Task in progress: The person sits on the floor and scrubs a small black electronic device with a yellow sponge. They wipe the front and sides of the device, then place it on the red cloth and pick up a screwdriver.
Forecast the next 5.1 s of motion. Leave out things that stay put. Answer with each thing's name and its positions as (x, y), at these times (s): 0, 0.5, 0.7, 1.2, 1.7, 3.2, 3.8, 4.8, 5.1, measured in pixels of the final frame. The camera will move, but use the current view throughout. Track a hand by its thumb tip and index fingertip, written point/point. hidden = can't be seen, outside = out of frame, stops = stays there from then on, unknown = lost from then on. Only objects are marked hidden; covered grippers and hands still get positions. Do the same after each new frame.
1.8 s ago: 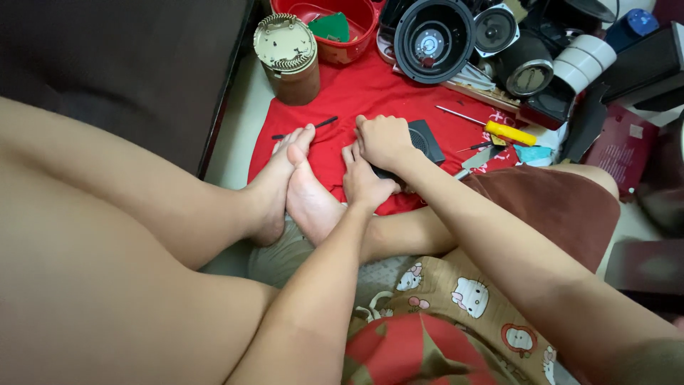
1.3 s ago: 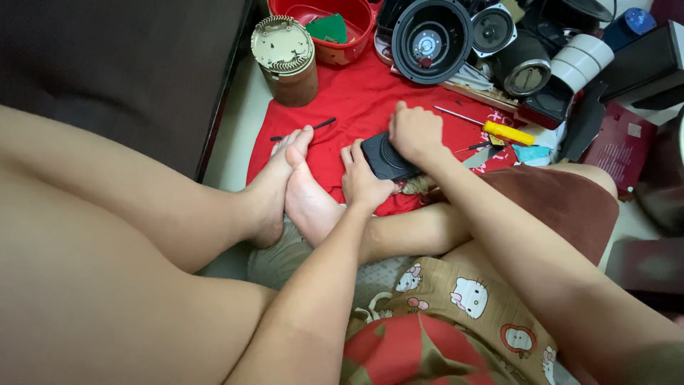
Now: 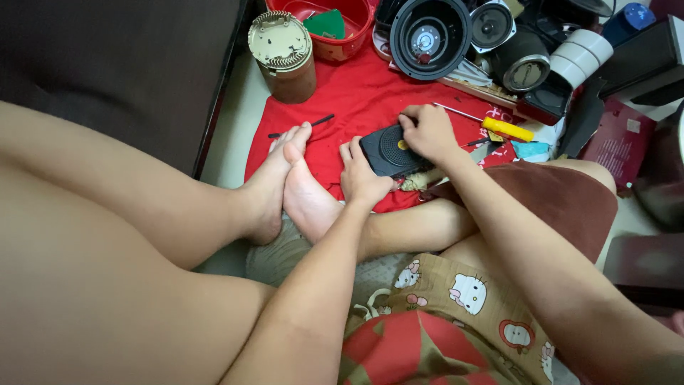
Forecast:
left hand: (396, 190)/(361, 142) (378, 174)/(361, 140) (383, 173)/(361, 141) (393, 185)/(363, 143) (396, 188)/(365, 144) (399, 180)/(365, 142) (394, 169)/(364, 142) (390, 180)/(364, 143) (395, 185)/(365, 143)
right hand: (402, 119)/(399, 121) (376, 165)/(367, 160) (384, 171)/(375, 168) (403, 156)/(410, 160) (405, 159)/(410, 159) (402, 161)/(405, 160) (397, 163)/(400, 164) (397, 167)/(396, 166) (401, 162)/(402, 160)

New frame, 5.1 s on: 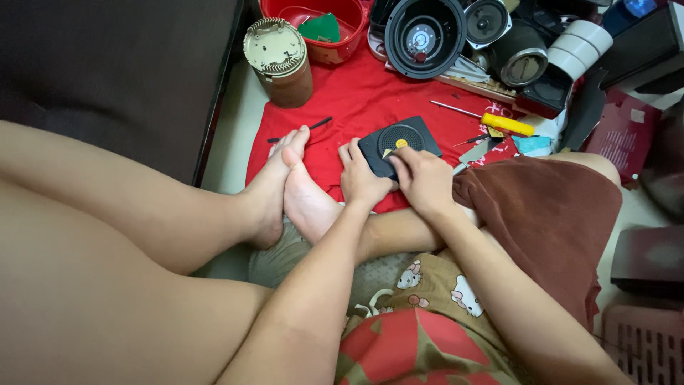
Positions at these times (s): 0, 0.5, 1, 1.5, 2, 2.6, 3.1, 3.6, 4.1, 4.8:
small black electronic device: (400, 144) (400, 144) (396, 146) (394, 143) (398, 144) (397, 143) (396, 144) (398, 143) (388, 149) (409, 111)
yellow sponge: (388, 153) (392, 150) (411, 130) (396, 147) (386, 161) (387, 162) (392, 156) (372, 164) (397, 128) (435, 128)
left hand: (391, 183)/(359, 142) (391, 183)/(359, 142) (392, 189)/(359, 143) (393, 189)/(359, 143) (389, 185)/(358, 142) (388, 186)/(359, 142) (391, 189)/(358, 143) (384, 178)/(358, 142) (391, 188)/(358, 142) (419, 164)/(409, 84)
right hand: (395, 161)/(396, 158) (390, 163)/(392, 162) (410, 144)/(406, 140) (395, 159)/(400, 151) (390, 160)/(385, 156) (393, 161)/(386, 155) (394, 154)/(391, 150) (375, 160)/(367, 147) (402, 122)/(402, 114) (439, 117)/(449, 111)

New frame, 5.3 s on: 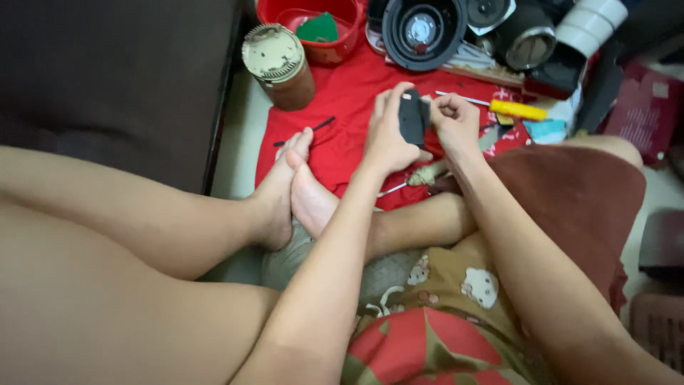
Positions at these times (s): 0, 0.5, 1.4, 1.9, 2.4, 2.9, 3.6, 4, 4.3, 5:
small black electronic device: (413, 118) (406, 118) (409, 120) (407, 117) (410, 123) (409, 124) (407, 117) (402, 128) (398, 121) (389, 148)
yellow sponge: (432, 133) (422, 140) (409, 115) (409, 130) (415, 104) (396, 100) (404, 122) (395, 126) (416, 159) (405, 146)
left hand: (432, 159)/(411, 85) (418, 150)/(396, 89) (428, 156)/(398, 93) (429, 156)/(396, 93) (433, 162)/(396, 94) (430, 157)/(391, 93) (422, 148)/(395, 91) (415, 171)/(387, 110) (401, 163)/(373, 103) (386, 178)/(374, 128)
right hand: (427, 99)/(430, 106) (419, 125)/(430, 131) (408, 105)/(422, 104) (408, 120)/(421, 120) (418, 89)/(429, 93) (401, 88)/(415, 91) (406, 116)/(420, 115) (395, 118)/(409, 119) (415, 148)/(427, 148) (410, 145)/(416, 143)

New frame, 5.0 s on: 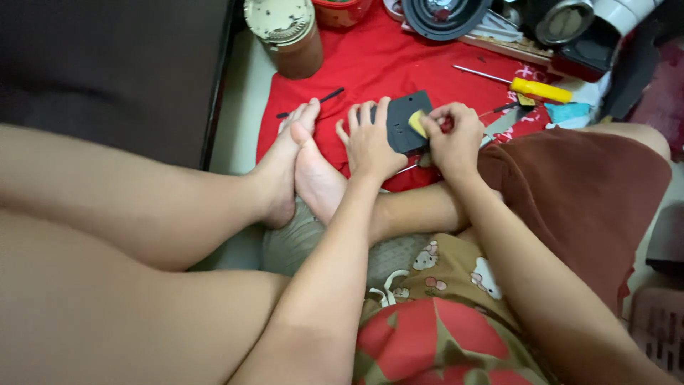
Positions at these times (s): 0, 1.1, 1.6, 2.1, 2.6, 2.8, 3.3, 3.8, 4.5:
yellow sponge: (418, 123) (421, 130) (408, 100) (412, 92) (417, 110) (417, 92) (385, 103) (392, 92) (406, 122)
left hand: (396, 157)/(386, 102) (397, 155)/(384, 102) (399, 155)/(385, 102) (404, 150)/(383, 101) (399, 154)/(384, 102) (398, 155)/(383, 102) (404, 150)/(372, 102) (401, 150)/(370, 101) (403, 150)/(374, 106)
right hand: (423, 123)/(431, 120) (425, 125)/(437, 126) (410, 96)/(421, 97) (421, 89)/(428, 89) (420, 107)/(430, 107) (421, 90)/(430, 90) (393, 100)/(398, 98) (400, 85)/(408, 88) (410, 115)/(421, 116)

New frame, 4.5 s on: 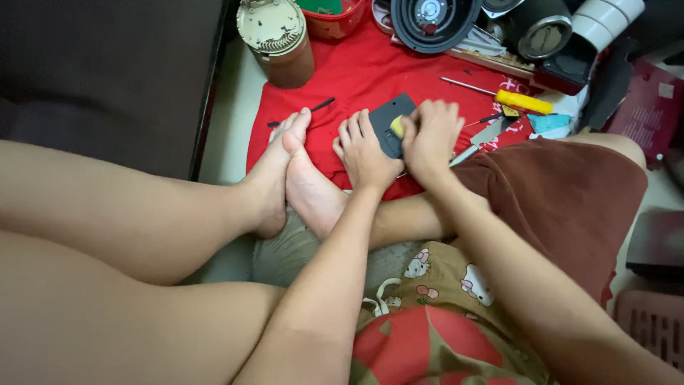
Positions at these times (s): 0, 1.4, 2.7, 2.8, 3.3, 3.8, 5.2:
yellow sponge: (398, 127) (383, 135) (370, 117) (379, 124) (393, 143) (388, 148) (374, 111)
left hand: (396, 154)/(367, 112) (383, 140)/(367, 111) (408, 150)/(344, 109) (402, 162)/(353, 115) (394, 156)/(351, 114) (391, 153)/(341, 118) (398, 160)/(348, 114)
right hand: (401, 121)/(412, 122) (382, 130)/(395, 130) (375, 114)/(382, 114) (380, 119)/(392, 118) (391, 142)/(402, 143) (387, 143)/(398, 143) (378, 105)/(387, 105)

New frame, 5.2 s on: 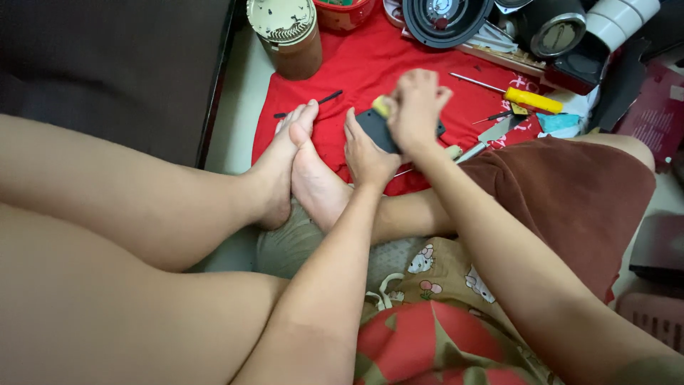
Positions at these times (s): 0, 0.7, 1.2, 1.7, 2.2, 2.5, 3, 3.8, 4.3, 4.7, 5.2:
small black electronic device: (389, 128) (402, 127) (411, 114) (442, 97) (446, 94) (476, 71) (420, 96) (422, 108) stops
yellow sponge: (382, 107) (368, 122) (423, 123) (464, 112) (490, 73) (498, 97) (474, 82) (403, 31) stops
left hand: (404, 158)/(355, 109) (399, 170)/(360, 108) (401, 151)/(389, 93) (424, 132)/(439, 70) (434, 139)/(438, 62) (458, 114)/(449, 34) (403, 148)/(378, 89) (406, 154)/(394, 95) (409, 85)/(394, 66) (408, 77)/(395, 102) (408, 102)/(402, 91)
right hand: (386, 101)/(396, 101) (365, 120)/(378, 119) (412, 121)/(426, 125) (437, 114)/(453, 116) (482, 71)/(492, 78) (490, 99)/(497, 100) (465, 91)/(472, 86) (476, 77)/(475, 76) (497, 123)/(495, 114) (502, 119)/(505, 102) (473, 128)/(478, 127)

